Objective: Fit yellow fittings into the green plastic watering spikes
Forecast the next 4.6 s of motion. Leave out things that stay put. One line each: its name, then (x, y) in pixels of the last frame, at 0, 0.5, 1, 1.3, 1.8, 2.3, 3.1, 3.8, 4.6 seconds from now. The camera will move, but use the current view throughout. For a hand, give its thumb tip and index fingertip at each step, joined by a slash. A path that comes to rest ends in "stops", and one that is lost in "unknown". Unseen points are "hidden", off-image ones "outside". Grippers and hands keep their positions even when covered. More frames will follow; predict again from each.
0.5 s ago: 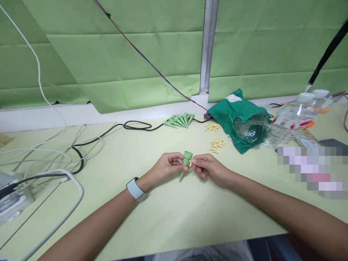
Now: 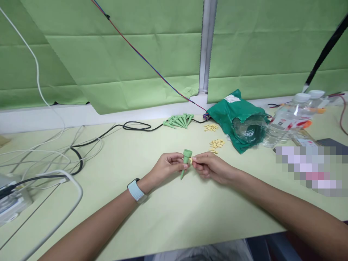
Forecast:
green plastic watering spike: (185, 162) (185, 160) (185, 160) (185, 161) (179, 153) (180, 153) (174, 147) (188, 119) (189, 120)
yellow valve fitting: (190, 160) (189, 160) (190, 160) (190, 156) (199, 145) (212, 127) hidden hidden hidden
left hand: (190, 166)/(192, 162) (189, 165)/(192, 162) (189, 164)/(194, 161) (188, 164)/(192, 160) (182, 156)/(185, 150) (182, 156)/(185, 151) (177, 150)/(176, 150) (169, 148)/(169, 147) (169, 148)/(170, 149)
right hand: (191, 158)/(196, 168) (192, 158)/(193, 168) (191, 158)/(194, 167) (193, 159)/(192, 164) (200, 146)/(200, 146) (215, 127)/(214, 128) (183, 148)/(182, 150) (179, 128)/(179, 128) (176, 135)/(174, 137)

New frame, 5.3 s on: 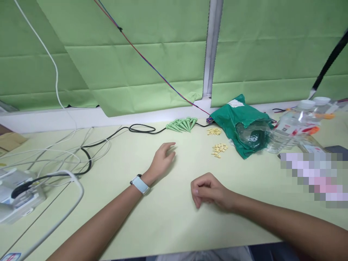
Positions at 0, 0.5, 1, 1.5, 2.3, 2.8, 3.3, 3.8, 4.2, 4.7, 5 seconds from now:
green plastic watering spike: hidden (174, 126) (174, 126) (174, 126) (178, 126) (179, 143) (176, 152) stops
left hand: (176, 151)/(177, 144) (193, 199)/(182, 204) unknown
right hand: (192, 194)/(200, 207) (212, 155)/(221, 167) (212, 153)/(217, 161) (210, 153)/(215, 161) (208, 155)/(213, 161) (202, 165)/(207, 171) (214, 140)/(211, 141) (210, 133)/(209, 134) (206, 136)/(204, 137) (206, 137)/(203, 137) (196, 144)/(193, 142)

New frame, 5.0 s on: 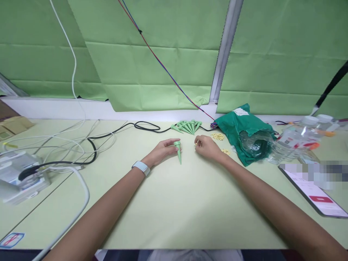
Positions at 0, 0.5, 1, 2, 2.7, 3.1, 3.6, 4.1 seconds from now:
green plastic watering spike: (179, 151) (181, 155) (185, 158) (185, 162) (186, 165) (185, 165) (185, 168) (184, 164)
yellow valve fitting: (196, 144) (197, 154) (189, 158) (190, 158) (189, 161) (188, 161) (188, 162) (189, 159)
left hand: (180, 149)/(181, 140) (182, 152)/(183, 146) (183, 155)/(185, 147) (186, 159)/(187, 152) (186, 162)/(186, 157) (185, 163)/(185, 158) (185, 164)/(184, 159) (185, 161)/(184, 156)
right hand: (200, 147)/(196, 145) (197, 157)/(196, 154) (189, 160)/(190, 157) (191, 159)/(190, 158) (189, 162)/(189, 164) (188, 161)/(190, 162) (188, 163)/(189, 163) (188, 160)/(190, 159)

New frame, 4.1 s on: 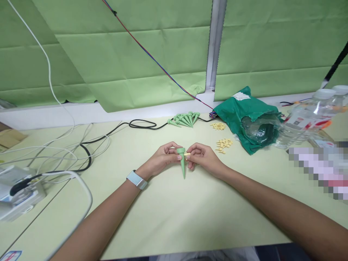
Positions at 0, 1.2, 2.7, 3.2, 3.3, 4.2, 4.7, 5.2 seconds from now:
left hand: (183, 157)/(182, 151) (185, 157)/(182, 153) (185, 155)/(183, 145) (187, 156)/(183, 148) (189, 158)/(185, 150) (192, 154)/(193, 158) stops
right hand: (186, 156)/(188, 154) (185, 157)/(189, 157) (191, 153)/(192, 153) (193, 155)/(192, 154) (191, 156)/(190, 157) (194, 147)/(196, 159) (192, 152)/(194, 153) (195, 147)/(194, 157)

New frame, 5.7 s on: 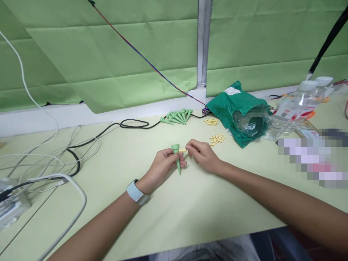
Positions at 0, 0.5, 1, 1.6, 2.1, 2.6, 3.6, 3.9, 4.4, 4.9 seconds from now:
green plastic watering spike: (177, 157) (178, 159) (179, 158) (179, 158) (179, 157) (179, 157) (180, 158) (180, 157) (182, 145) (141, 133)
yellow valve fitting: (182, 150) (183, 153) (183, 154) (184, 153) (183, 152) (183, 153) (184, 155) (184, 154) (185, 148) (145, 132)
small yellow screw pin: (185, 149) (186, 153) (187, 154) (187, 153) (186, 152) (185, 153) (185, 155) (185, 153) (187, 148) (147, 133)
left hand: (185, 153)/(186, 155) (186, 155)/(187, 157) (187, 156)/(187, 157) (187, 157)/(187, 158) (187, 155)/(187, 157) (187, 156)/(188, 158) (188, 160)/(189, 159) (187, 156)/(187, 157) (181, 152)/(182, 150) (141, 137)/(139, 136)
right hand: (187, 148)/(188, 153) (187, 151)/(188, 157) (188, 153)/(188, 159) (186, 155)/(186, 157) (187, 154)/(188, 160) (187, 153)/(189, 162) (187, 153)/(189, 161) (186, 151)/(190, 160) (188, 144)/(189, 153) (187, 149)/(185, 154)

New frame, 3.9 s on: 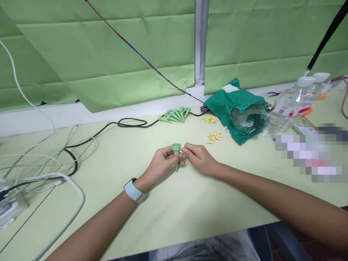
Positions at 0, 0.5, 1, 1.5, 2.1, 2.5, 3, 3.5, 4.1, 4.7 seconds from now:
green plastic watering spike: (177, 155) (179, 144) (138, 132) stops
green plastic watering spike: (164, 119) (164, 119) (164, 119) (164, 119) (167, 121) (164, 135) (170, 146) (168, 147) (177, 153) (179, 159)
yellow valve fitting: (181, 152) (183, 146) (142, 131) hidden hidden hidden (141, 130) stops
small yellow screw pin: (183, 152) (185, 146) (145, 132) hidden hidden hidden (143, 130) stops
yellow valve fitting: hidden hidden hidden hidden hidden hidden hidden (214, 121) (193, 146) (184, 153)
left hand: (184, 154)/(185, 156) (179, 151)/(180, 148) (139, 136)/(137, 136) (155, 125)/(152, 119) (162, 123)/(158, 122) (162, 131)/(159, 130) (171, 141)/(172, 137) (169, 142)/(170, 135) (177, 148)/(179, 140) (179, 154)/(180, 147)
right hand: (183, 149)/(188, 158) (185, 142)/(186, 152) (185, 148)/(183, 152) (183, 149)/(181, 155) (185, 152)/(182, 155) (185, 152)/(182, 155) (214, 120)/(211, 119) (217, 121)/(215, 120) (194, 147)/(193, 144) (187, 153)/(187, 152)

